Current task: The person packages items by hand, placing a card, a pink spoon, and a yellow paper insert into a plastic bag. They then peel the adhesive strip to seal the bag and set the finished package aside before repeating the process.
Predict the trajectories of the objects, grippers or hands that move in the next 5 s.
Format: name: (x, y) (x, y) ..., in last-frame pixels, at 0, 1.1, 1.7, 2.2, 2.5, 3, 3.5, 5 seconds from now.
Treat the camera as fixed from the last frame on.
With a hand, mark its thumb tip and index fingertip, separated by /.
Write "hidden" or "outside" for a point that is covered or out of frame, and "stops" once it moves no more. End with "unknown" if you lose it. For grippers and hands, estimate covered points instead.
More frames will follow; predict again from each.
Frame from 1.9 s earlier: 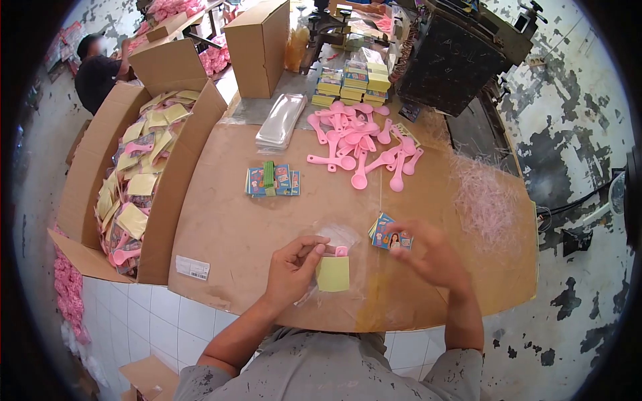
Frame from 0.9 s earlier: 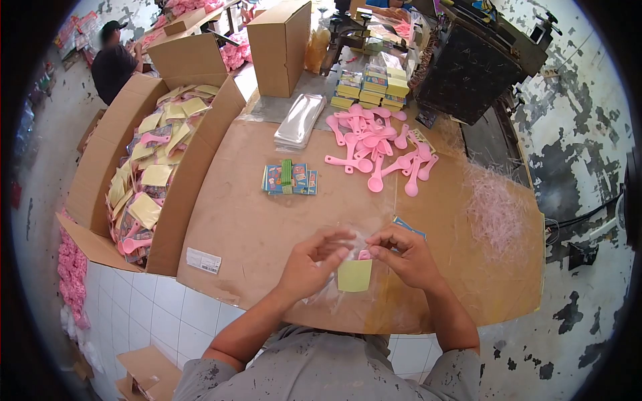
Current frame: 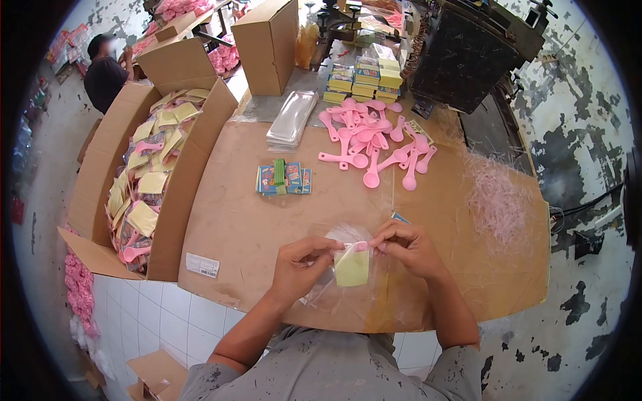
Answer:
clear bag packed with yellow-backed card and pink spoon: (351, 266) (350, 258) (147, 136) stops
clear plastic bag: hidden hidden (320, 266) (333, 262) (328, 260) (345, 253) (334, 256) (329, 260)
blue picture card with yellow back: (400, 219) (400, 219) (400, 219) (401, 235) (368, 241) (380, 229) (378, 241) (315, 273)
yellow printed card: (418, 132) (418, 132) (418, 132) (418, 132) (418, 132) (418, 132) (418, 132) (410, 144)
left hand: (330, 254)/(338, 244) (329, 241)/(330, 230) (267, 223)/(262, 199) (327, 252)/(320, 240) (327, 248)/(321, 237) (340, 268)/(337, 263) (336, 261)/(333, 241) (334, 270)/(339, 256)
right hand: (379, 247)/(374, 244) (367, 259)/(366, 250) (405, 235)/(405, 216) (412, 228)/(413, 218) (378, 248)/(378, 241) (391, 240)/(388, 229) (393, 241)/(392, 224) (398, 168)/(396, 151)

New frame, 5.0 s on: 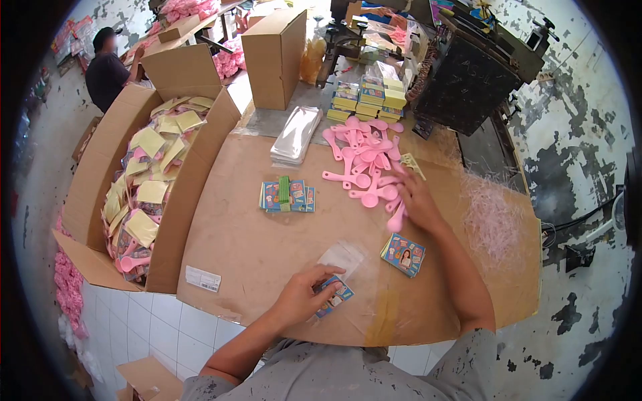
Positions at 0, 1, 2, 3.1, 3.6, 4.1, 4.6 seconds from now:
clear plastic bag: (334, 279) (349, 294) (341, 302) (353, 308) (359, 303) (358, 305) (357, 298)
blue picture card with yellow back: (332, 295) (349, 299) (344, 302) hidden (359, 313) (358, 312) (356, 305)
pink plastic spoon: (398, 214) (394, 240) (366, 261) (363, 283) hidden hidden hidden
left hand: (338, 287)/(342, 274) (353, 283)/(356, 266) (349, 279)/(353, 266) (355, 303)/(366, 270) (356, 287)/(361, 261) (356, 292)/(364, 266) (351, 284)/(359, 267)
right hand: (399, 189)/(397, 172) (396, 238)/(405, 197) (373, 255)/(377, 227) (381, 275)/(379, 267) (374, 267)/(374, 256) (404, 248)/(410, 246) (506, 229)/(506, 215)

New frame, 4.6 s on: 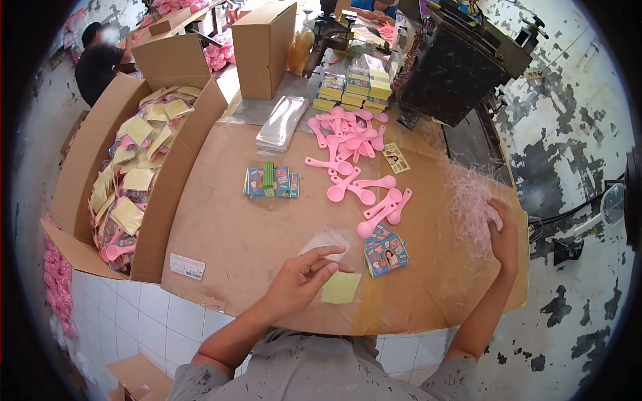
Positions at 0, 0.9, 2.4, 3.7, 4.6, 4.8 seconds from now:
clear plastic bag: (341, 281) (346, 278) (125, 159) stops
blue picture card with yellow back: (341, 288) (346, 282) (125, 159) stops
clear plastic bag: (323, 246) (323, 246) (323, 246) (316, 261) (312, 273) (311, 274)
blue picture card with yellow back: (386, 255) hidden (387, 259) (334, 278) (357, 242) (352, 247)
left hand: (335, 268)/(343, 251) (330, 266)/(337, 257) (269, 229)/(267, 207) (311, 245)/(310, 219) (324, 259)/(313, 218) (322, 257)/(311, 218)
right hand: (492, 216)/(491, 202) (369, 260)/(363, 255) (397, 252)/(398, 231) (349, 268)/(340, 258) (380, 233)/(377, 226) (380, 239)/(376, 232)

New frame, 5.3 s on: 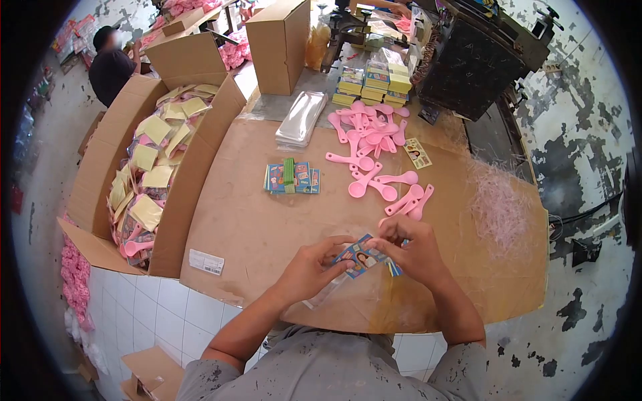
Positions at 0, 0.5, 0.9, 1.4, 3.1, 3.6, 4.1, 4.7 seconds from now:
clear plastic bag: (339, 273) (340, 270) (336, 271) (339, 281) (346, 304) (335, 315) (330, 357) (309, 392)
blue picture card with yellow back: (359, 257) (341, 270) (341, 268) (342, 279) (348, 305) (340, 309) (332, 340) (312, 372)
pink plastic spoon: (421, 203) (420, 205) (410, 227) (372, 259) hidden hidden hidden hidden
left hand: (348, 264)/(353, 235) (345, 258)/(348, 236) (346, 256)/(346, 236) (350, 262)/(355, 248) (358, 274)/(358, 245) (336, 283)/(338, 257) (330, 319)/(330, 297) (308, 355)/(308, 336)
right hand: (374, 243)/(376, 231) (435, 204)/(429, 193) (435, 231)/(427, 223) (398, 250)/(387, 239) (366, 254)/(365, 244) (512, 232)/(516, 217) (511, 253)/(517, 234) (513, 284)/(513, 268)

